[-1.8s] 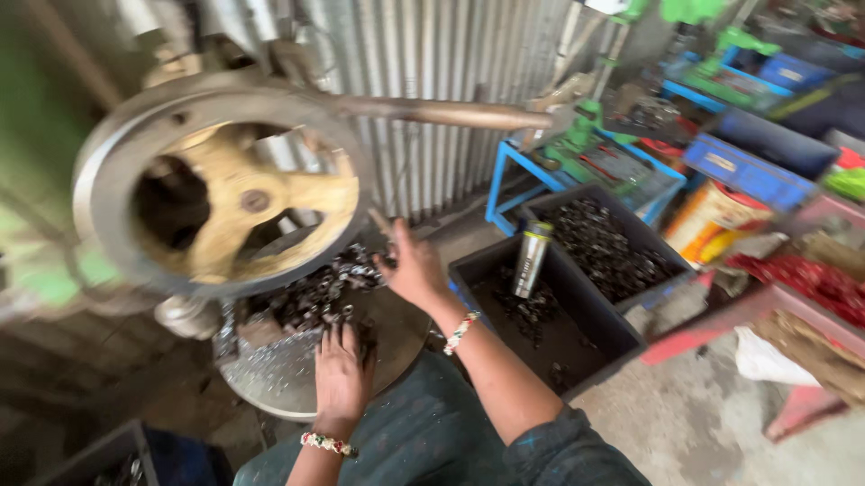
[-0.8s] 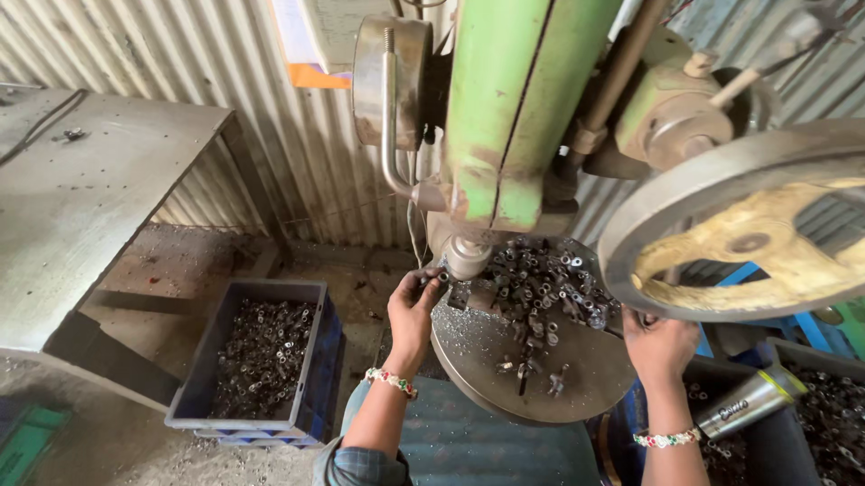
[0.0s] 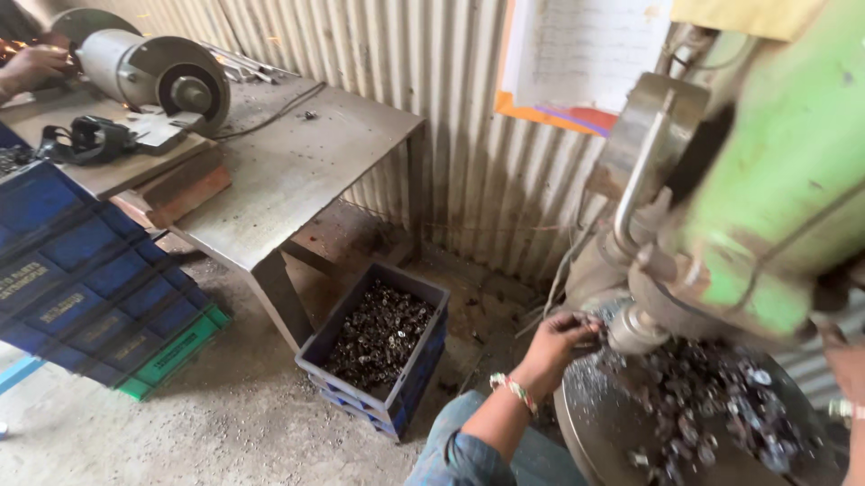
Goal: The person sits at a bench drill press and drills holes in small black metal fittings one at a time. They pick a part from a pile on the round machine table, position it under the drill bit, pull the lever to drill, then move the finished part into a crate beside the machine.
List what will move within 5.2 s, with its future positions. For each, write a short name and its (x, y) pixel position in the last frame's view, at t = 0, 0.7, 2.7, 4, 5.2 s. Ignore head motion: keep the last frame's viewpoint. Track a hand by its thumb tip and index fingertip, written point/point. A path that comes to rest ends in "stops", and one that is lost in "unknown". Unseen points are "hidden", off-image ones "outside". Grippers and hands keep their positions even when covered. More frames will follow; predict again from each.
small black metal fitting: (592, 325) (572, 338) hidden hidden (609, 340)
left hand: (597, 323)/(600, 319) (573, 323)/(564, 336) unknown
right hand: (771, 299)/(801, 311) (822, 464)/(861, 466) (862, 448)/outside (805, 447)/outside (853, 449)/outside

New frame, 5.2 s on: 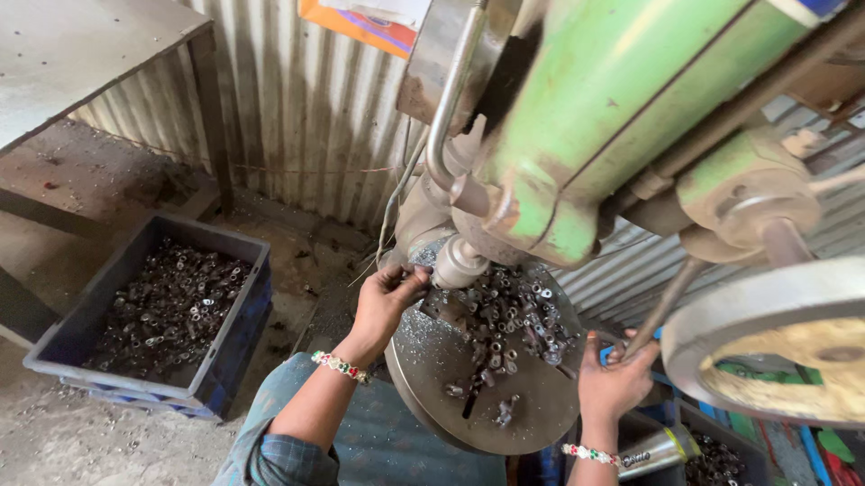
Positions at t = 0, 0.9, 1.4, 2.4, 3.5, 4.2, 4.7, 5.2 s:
small black metal fitting: (420, 274) (379, 245) (410, 274) (435, 279) hidden hidden hidden hidden
small black metal fitting: hidden hidden hidden hidden hidden (481, 345) (425, 325) (400, 285)
left hand: (423, 274)/(428, 272) (392, 239)/(387, 249) (410, 248)/(397, 272) (436, 266)/(428, 281) (483, 387)/(488, 361) (473, 375)/(472, 344) (451, 334)/(432, 325) (404, 285)/(403, 278)
right hand: (589, 333)/(629, 335) (585, 321)/(638, 314) (589, 342)/(633, 334) (589, 261)/(635, 242) (604, 327)/(639, 319) (597, 328)/(629, 326) stops

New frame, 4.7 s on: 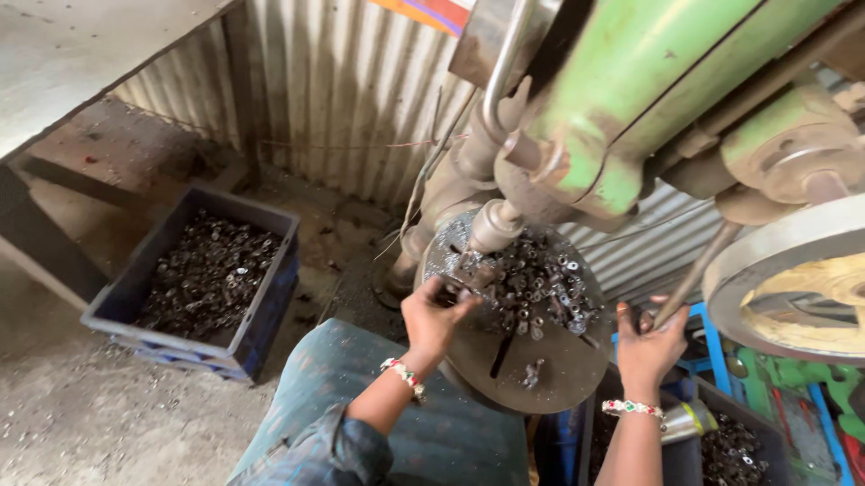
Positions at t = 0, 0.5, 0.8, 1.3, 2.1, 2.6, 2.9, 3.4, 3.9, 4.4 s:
drill press feed lever: (693, 277) (692, 278) (692, 282) (688, 284) (681, 287) (689, 284) (697, 288) (689, 302) (682, 314) hidden
small black metal fitting: (450, 293) (427, 253) (442, 242) (459, 245) (441, 242) (442, 244) (453, 250) (459, 247) (313, 191) hidden
left hand: (475, 302)/(457, 293) (431, 253)/(430, 247) (446, 242)/(445, 238) (456, 243)/(458, 243) (440, 217)/(427, 233) (444, 223)/(435, 238) (455, 236)/(441, 254) (461, 236)/(458, 253) (289, 191)/(303, 213) (588, 380)/(553, 322)
right hand: (620, 306)/(653, 302) (618, 306)/(652, 303) (619, 307)/(655, 304) (626, 231)/(680, 217) (610, 312)/(655, 306) (611, 315)/(656, 313) (614, 315)/(661, 314) (602, 211)/(659, 195) (613, 322)/(659, 320) (584, 327)/(618, 312)

